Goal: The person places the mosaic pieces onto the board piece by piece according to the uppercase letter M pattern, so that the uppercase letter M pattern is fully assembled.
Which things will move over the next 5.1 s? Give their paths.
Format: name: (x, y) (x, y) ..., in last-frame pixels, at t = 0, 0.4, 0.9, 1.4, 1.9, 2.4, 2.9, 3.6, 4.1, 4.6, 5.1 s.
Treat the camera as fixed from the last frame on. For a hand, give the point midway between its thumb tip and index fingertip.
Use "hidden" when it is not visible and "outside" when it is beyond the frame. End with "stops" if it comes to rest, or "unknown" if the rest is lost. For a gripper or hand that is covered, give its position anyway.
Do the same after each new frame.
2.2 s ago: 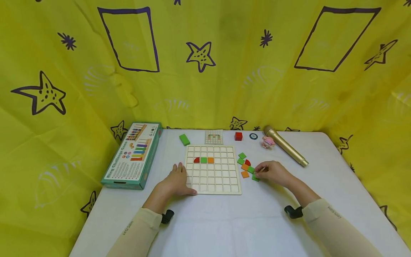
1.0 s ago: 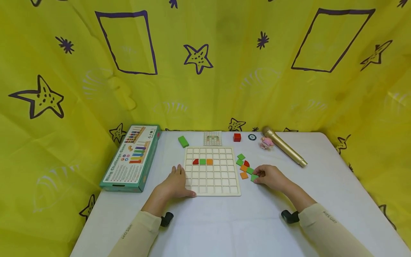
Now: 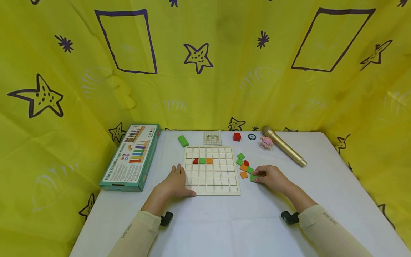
green square mosaic tile: (253, 178) (252, 178) (252, 176) (249, 167) (243, 161) (237, 158) (232, 155) (225, 156) (221, 157) (218, 159) (216, 160)
right hand: (256, 179) (256, 179) (256, 175) (253, 166) (247, 161) (241, 158) (236, 156) (229, 157) (225, 157) (222, 158) (221, 159)

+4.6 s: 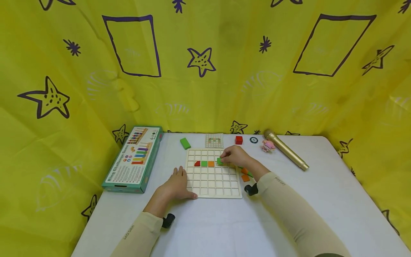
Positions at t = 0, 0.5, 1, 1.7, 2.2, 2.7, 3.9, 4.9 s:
right hand: (224, 161) (222, 162) (222, 162) (222, 165) (222, 164) (221, 164) (227, 157) (241, 158)

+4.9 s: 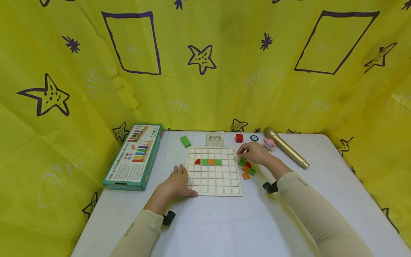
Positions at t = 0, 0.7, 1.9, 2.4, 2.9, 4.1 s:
red quarter-circle mosaic tile: (249, 164) (249, 164) (248, 164) (249, 164) (248, 164) (242, 156)
right hand: (241, 156) (250, 160) (251, 164) (251, 164) (251, 163) (244, 157)

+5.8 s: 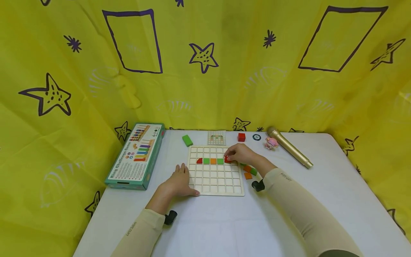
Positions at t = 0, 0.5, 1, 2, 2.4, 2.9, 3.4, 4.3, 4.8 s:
right hand: (229, 158) (228, 161) (229, 162) (229, 162) (229, 161) (237, 160) (245, 163) (256, 171) (255, 172)

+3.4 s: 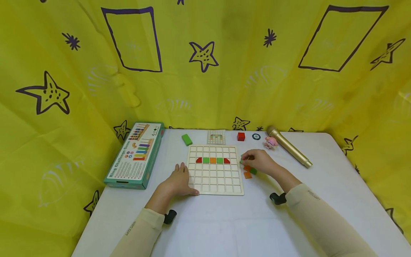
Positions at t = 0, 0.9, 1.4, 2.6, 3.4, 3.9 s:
green square mosaic tile: (253, 171) (253, 170) (252, 170) (254, 170) (251, 164) (241, 160)
right hand: (245, 162) (256, 171) (255, 172) (257, 170) (254, 164) (244, 161)

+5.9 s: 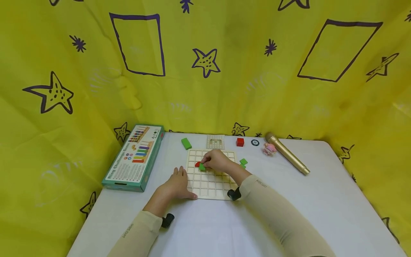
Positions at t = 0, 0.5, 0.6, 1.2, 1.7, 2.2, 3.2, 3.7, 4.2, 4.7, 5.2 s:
right hand: (206, 166) (201, 168) (201, 168) (201, 171) (201, 171) (201, 170) (207, 167) (216, 162) (226, 158) (237, 158) (246, 159)

